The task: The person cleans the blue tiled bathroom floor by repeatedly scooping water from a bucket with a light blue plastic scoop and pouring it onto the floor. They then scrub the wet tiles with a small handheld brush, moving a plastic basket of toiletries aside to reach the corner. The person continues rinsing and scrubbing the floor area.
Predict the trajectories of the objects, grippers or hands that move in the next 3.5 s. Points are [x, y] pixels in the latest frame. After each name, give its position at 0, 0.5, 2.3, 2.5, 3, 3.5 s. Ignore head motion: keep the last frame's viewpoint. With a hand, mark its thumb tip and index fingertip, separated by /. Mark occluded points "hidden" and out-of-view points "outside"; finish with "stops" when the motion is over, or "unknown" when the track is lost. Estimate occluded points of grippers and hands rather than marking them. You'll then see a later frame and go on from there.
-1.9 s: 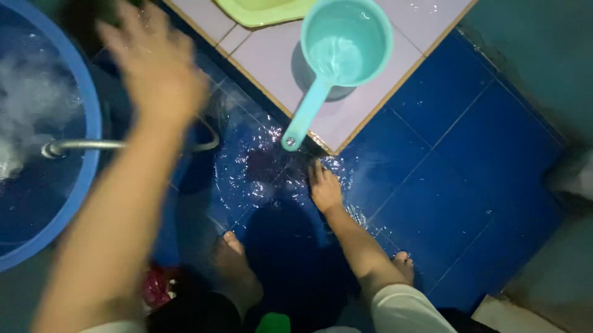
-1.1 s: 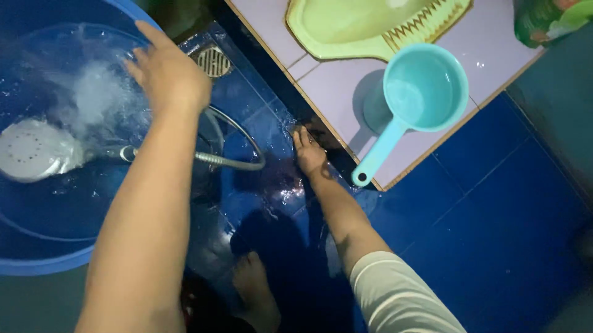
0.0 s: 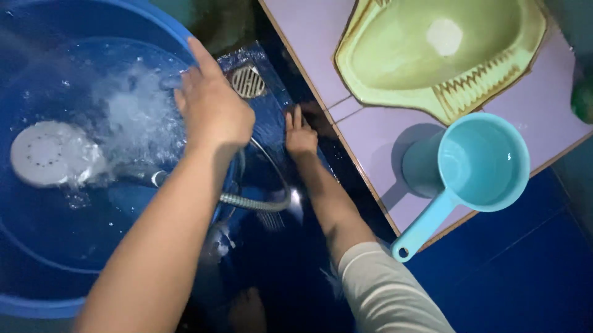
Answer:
small handheld scrub brush: [294, 114] [343, 188] [324, 110] [333, 154] [341, 170] [345, 188]
left hand: [231, 105]/[186, 39] [246, 108]/[199, 47] [232, 143]/[243, 113] [233, 141]/[244, 110] stops
right hand: [293, 131]/[290, 114] [341, 204]/[334, 190] [326, 145]/[323, 132] [335, 173]/[333, 161] [340, 180]/[340, 168] [348, 202]/[349, 198]

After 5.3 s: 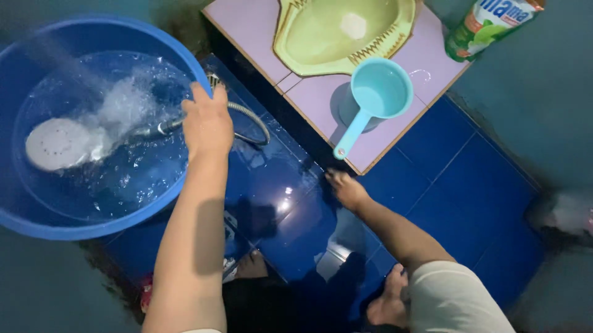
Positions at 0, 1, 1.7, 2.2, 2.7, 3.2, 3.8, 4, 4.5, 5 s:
light blue plastic scoop: [380, 93] [380, 93] [371, 90] [360, 106] [300, 142] [307, 115] [383, 151] [405, 164] [417, 152] [441, 148]
small handheld scrub brush: [332, 176] [312, 164] [383, 209] [378, 201] [363, 173] [369, 175] [369, 180] [386, 181] [402, 203] [441, 205]
left hand: [215, 107]/[215, 90] [211, 111]/[210, 92] [342, 130]/[319, 116] [346, 151]/[344, 148] [300, 184]/[291, 177] [311, 164]/[300, 153] [364, 201]/[355, 186] [381, 212]/[371, 195] [399, 194]/[390, 185] [417, 203]/[408, 188]
right hand: [339, 188]/[336, 179] [317, 179]/[315, 172] [395, 210]/[392, 201] [387, 199]/[386, 190] [366, 170]/[370, 161] [375, 176]/[378, 167] [377, 176]/[376, 171] [399, 165]/[389, 165] [410, 200]/[411, 196] [448, 204]/[452, 199]

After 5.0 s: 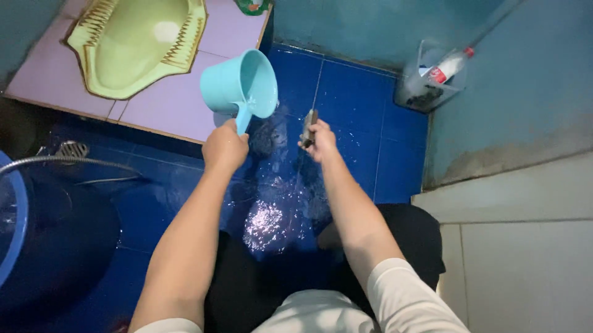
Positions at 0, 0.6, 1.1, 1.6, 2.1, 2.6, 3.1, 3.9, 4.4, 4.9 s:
light blue plastic scoop: [240, 86] [241, 74] [126, 82] [240, 31] [190, 56] [52, 134] outside outside outside outside
small handheld scrub brush: [309, 129] [285, 117] [274, 141] [291, 137] [329, 118] [339, 112] [316, 114] [314, 125] [309, 126] [306, 120]
left hand: [245, 137]/[237, 130] [247, 128]/[238, 122] [163, 135]/[156, 131] [239, 107]/[233, 91] [218, 115]/[212, 110] [48, 141]/[60, 156] outside [12, 215]/[4, 233] outside [9, 162]/outside
right hand: [309, 125]/[316, 119] [285, 105]/[289, 104] [272, 134]/[276, 132] [289, 130]/[296, 129] [326, 123]/[335, 107] [336, 116]/[346, 99] [311, 116]/[318, 100] [313, 126]/[318, 111] [306, 129]/[311, 114] [303, 115]/[307, 108]

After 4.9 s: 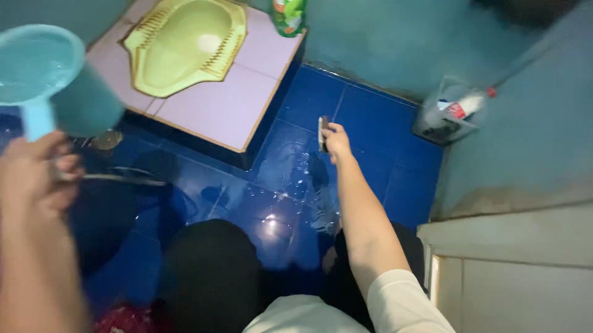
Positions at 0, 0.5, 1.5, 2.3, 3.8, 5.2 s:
light blue plastic scoop: [51, 79] [287, 92] [320, 106] [302, 106] [237, 76] [237, 82]
small handheld scrub brush: [323, 134] [362, 125] [355, 138] [374, 137] [375, 133] [264, 139]
left hand: [65, 134]/[53, 140] [276, 129]/[271, 129] [306, 143]/[298, 136] [296, 136]/[294, 136] [234, 113]/[235, 114] [231, 129]/[215, 124]
right hand: [321, 129]/[326, 123] [364, 123]/[372, 114] [358, 132]/[361, 129] [376, 132]/[383, 127] [376, 130]/[385, 122] [255, 141]/[268, 130]

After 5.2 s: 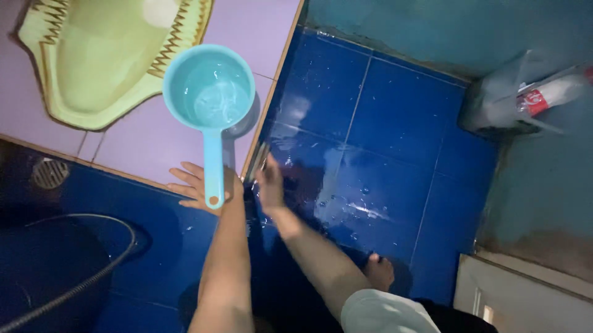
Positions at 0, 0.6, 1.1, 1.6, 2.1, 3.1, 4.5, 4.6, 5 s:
small handheld scrub brush: [259, 163] [261, 152] [267, 120] [278, 101] [277, 115] [280, 108] [284, 117] [292, 106] [275, 143]
left hand: [210, 170]/[185, 165] [206, 166]/[184, 159] [207, 157]/[187, 152] [213, 156]/[191, 151] [213, 155]/[190, 149] [213, 156]/[191, 150] [221, 156]/[193, 150] stops
right hand: [248, 168]/[264, 148] [255, 164]/[265, 145] [267, 128]/[281, 112] [276, 113]/[289, 98] [278, 117]/[286, 105] [282, 114]/[289, 103] [282, 122]/[285, 108] [288, 121]/[286, 107] [278, 159]/[273, 140]

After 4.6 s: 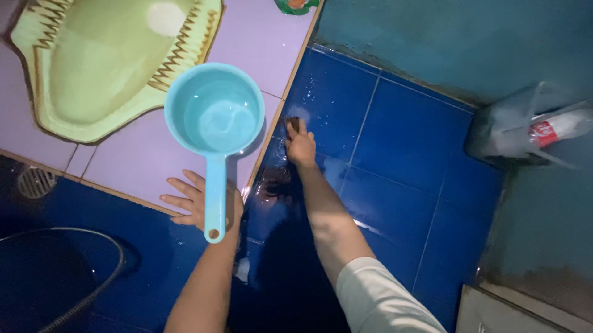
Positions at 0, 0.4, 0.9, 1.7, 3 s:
small handheld scrub brush: [293, 128] [273, 166] [274, 170] [273, 160] [293, 142]
right hand: [287, 143]/[286, 128] [276, 183]/[271, 162] [278, 184]/[275, 178] [275, 172]/[282, 152] [298, 162]/[292, 142]

